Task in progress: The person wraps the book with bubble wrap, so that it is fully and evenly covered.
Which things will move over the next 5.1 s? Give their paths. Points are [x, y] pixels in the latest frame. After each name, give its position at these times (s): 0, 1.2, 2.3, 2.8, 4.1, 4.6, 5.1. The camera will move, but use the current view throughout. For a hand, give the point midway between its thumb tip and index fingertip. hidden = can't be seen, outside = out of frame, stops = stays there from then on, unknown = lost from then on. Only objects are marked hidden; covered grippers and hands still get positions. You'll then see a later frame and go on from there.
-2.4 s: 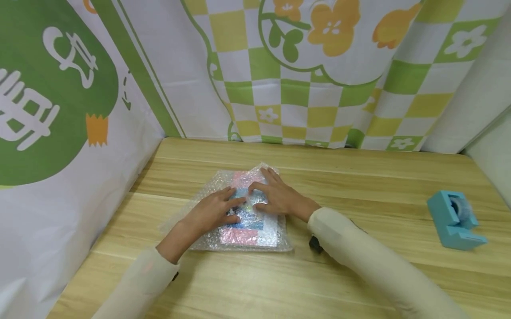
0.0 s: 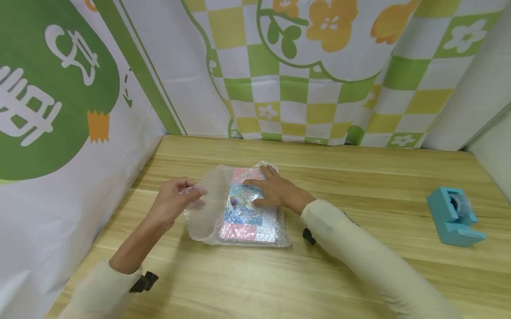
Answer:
clear bubble wrap sheet: [236, 208] [257, 209] stops
left hand: [205, 190] [258, 203] [267, 215] [267, 219] [263, 215] [266, 220] unknown
right hand: [251, 193] [253, 192] [256, 187] [256, 187] [259, 182] [259, 184] [265, 184]

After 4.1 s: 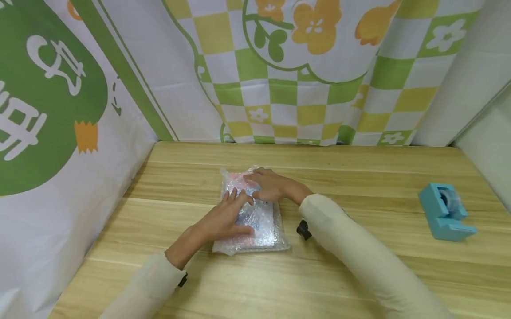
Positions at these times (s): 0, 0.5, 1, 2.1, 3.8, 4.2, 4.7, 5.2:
right hand: [252, 186] [252, 187] [258, 187] [443, 190] unknown

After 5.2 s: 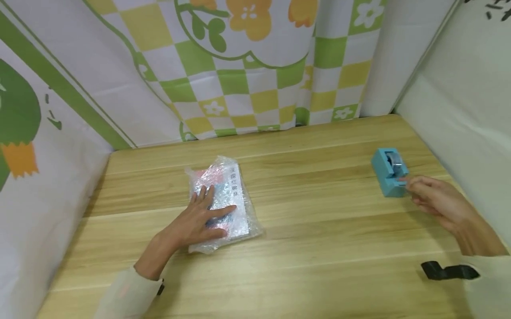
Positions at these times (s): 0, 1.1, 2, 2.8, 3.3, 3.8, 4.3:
small piece of clear tape: hidden hidden [408, 190] [400, 205] [375, 180] [328, 173] [293, 174]
right hand: [405, 186] [410, 196] [408, 198] [406, 207] [376, 181] [334, 176] [296, 175]

